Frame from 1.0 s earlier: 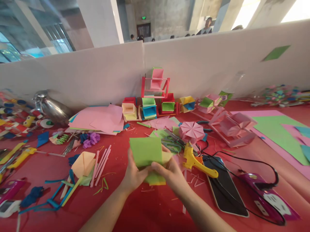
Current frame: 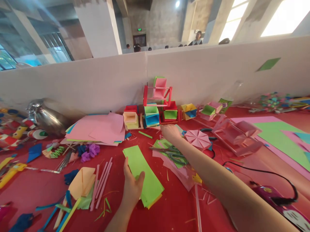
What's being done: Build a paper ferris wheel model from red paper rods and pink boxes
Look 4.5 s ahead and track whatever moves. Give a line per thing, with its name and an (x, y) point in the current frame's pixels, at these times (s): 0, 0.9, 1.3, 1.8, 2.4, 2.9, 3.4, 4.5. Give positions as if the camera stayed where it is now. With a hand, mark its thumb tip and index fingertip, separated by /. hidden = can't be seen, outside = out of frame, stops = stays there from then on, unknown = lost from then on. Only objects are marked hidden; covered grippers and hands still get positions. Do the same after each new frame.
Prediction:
stack of green paper strips: (144, 175) (151, 169) (154, 166) (143, 173) (145, 176) (155, 166) (163, 168) (161, 164)
bunch of yellow paper strips: (155, 200) (153, 216) (153, 224) (133, 220) (137, 219) (157, 224) (176, 227) (176, 215)
pink triangular folded paper: (167, 130) (157, 184) (147, 188) (139, 178) (142, 175) (152, 176) (171, 189) (177, 172)
long pink paper strip: (178, 171) (178, 171) (175, 168) (171, 164) (175, 162) (147, 172) (174, 197) (185, 180)
right hand: (158, 134)/(159, 129) (151, 167)/(155, 174) (153, 165)/(156, 172) (173, 168)/(170, 162) (186, 161)/(181, 160) (157, 196)/(152, 192) (161, 185)/(159, 170) (170, 198)/(161, 191)

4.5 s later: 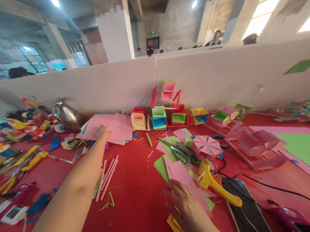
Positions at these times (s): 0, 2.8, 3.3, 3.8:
large pink paper sheet: (108, 127) (153, 152) (147, 172) (114, 125)
small pink paper sheet: (121, 127) hidden (108, 107) hidden
right hand: (171, 202)/(163, 194) (165, 187)/(152, 180) (160, 203)/(148, 191) (114, 145)/(111, 143)

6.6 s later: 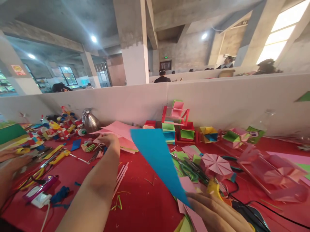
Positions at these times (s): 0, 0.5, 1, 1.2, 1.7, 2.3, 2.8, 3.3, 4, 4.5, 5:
pink triangular folded paper: (186, 192) (186, 192) (186, 192) (186, 192) (186, 192) (183, 186) (172, 162) (130, 135) (134, 135) stops
small pink paper sheet: hidden (122, 117) (128, 134) stops
large blue paper sheet: hidden hidden hidden (147, 231) outside outside outside outside (179, 219) (176, 199) (178, 223)
yellow hot glue gun: (215, 190) (215, 190) (215, 190) (215, 190) (211, 199) (224, 210) stops

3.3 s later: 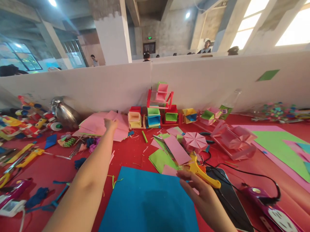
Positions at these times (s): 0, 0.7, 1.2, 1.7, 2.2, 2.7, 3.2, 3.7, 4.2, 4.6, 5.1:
large blue paper sheet: (150, 202) (166, 190) (163, 175) (165, 193) (159, 192) stops
left hand: (118, 112)/(114, 110) outside/(153, 196) (152, 201)/(168, 193) (121, 209)/(127, 210) outside/(173, 214) outside/(171, 206) outside/(169, 203) outside/(169, 205) outside/(168, 203) outside/(171, 210) unknown
right hand: (181, 181)/(177, 175) (201, 201)/(201, 191) (187, 226)/(208, 201) (208, 221)/(200, 217) (193, 203)/(197, 184) (197, 208)/(191, 193) (195, 204)/(191, 188) stops

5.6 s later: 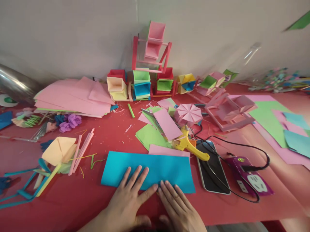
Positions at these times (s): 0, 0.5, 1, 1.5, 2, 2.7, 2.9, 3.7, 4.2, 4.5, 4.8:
long pink paper strip: (169, 151) (169, 151) (169, 151) (169, 151) (174, 153) outside stops
pink paper rectangle: (168, 124) (168, 124) (168, 124) (168, 124) (168, 124) (168, 122) (140, 136) stops
large blue paper sheet: (148, 171) (151, 173) (151, 176) (131, 170) (126, 166) (121, 145) (122, 146) (125, 146) (135, 172) (133, 174) (133, 175)
green and black utility knife: hidden hidden hidden hidden hidden hidden hidden (171, 120) (214, 153) (202, 189) (202, 197)
left hand: (152, 223)/(158, 184) (127, 213)/(130, 175) (120, 211)/(120, 176) (145, 179)/(146, 159) (133, 172)/(136, 155) (132, 148)/(132, 134) (132, 150)/(134, 136) (134, 150)/(137, 136) (140, 188)/(149, 167) (156, 197)/(153, 151) (155, 196)/(152, 154)
right hand: (162, 210)/(157, 190) (180, 212)/(177, 192) (191, 208)/(186, 192) (203, 182)/(194, 161) (152, 163)/(152, 151) (169, 121)/(171, 117) (162, 120)/(163, 116) (170, 118)/(172, 113) (211, 152)/(212, 130) (206, 203)/(201, 182) (211, 213)/(201, 192)

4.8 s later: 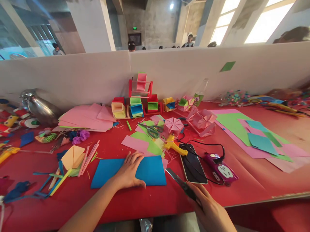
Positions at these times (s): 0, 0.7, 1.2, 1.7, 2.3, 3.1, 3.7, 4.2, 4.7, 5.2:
large blue paper sheet: (129, 172) (126, 178) (126, 177) (125, 179) stops
green and black utility knife: (184, 186) (185, 193) (184, 195) (183, 196) (181, 196) (180, 195) (177, 196) (174, 197) (170, 199) (171, 199)
left hand: (147, 188)/(145, 156) (144, 194)/(147, 163) (144, 195)/(145, 161) (148, 196)/(158, 176) unknown
right hand: (190, 196)/(184, 183) (191, 201)/(183, 188) (188, 201)/(178, 188) (189, 201)/(179, 192) (190, 201)/(180, 192) (189, 198)/(175, 191) (184, 200)/(173, 192) (182, 201)/(171, 194) (178, 203)/(168, 197) (178, 204)/(172, 195)

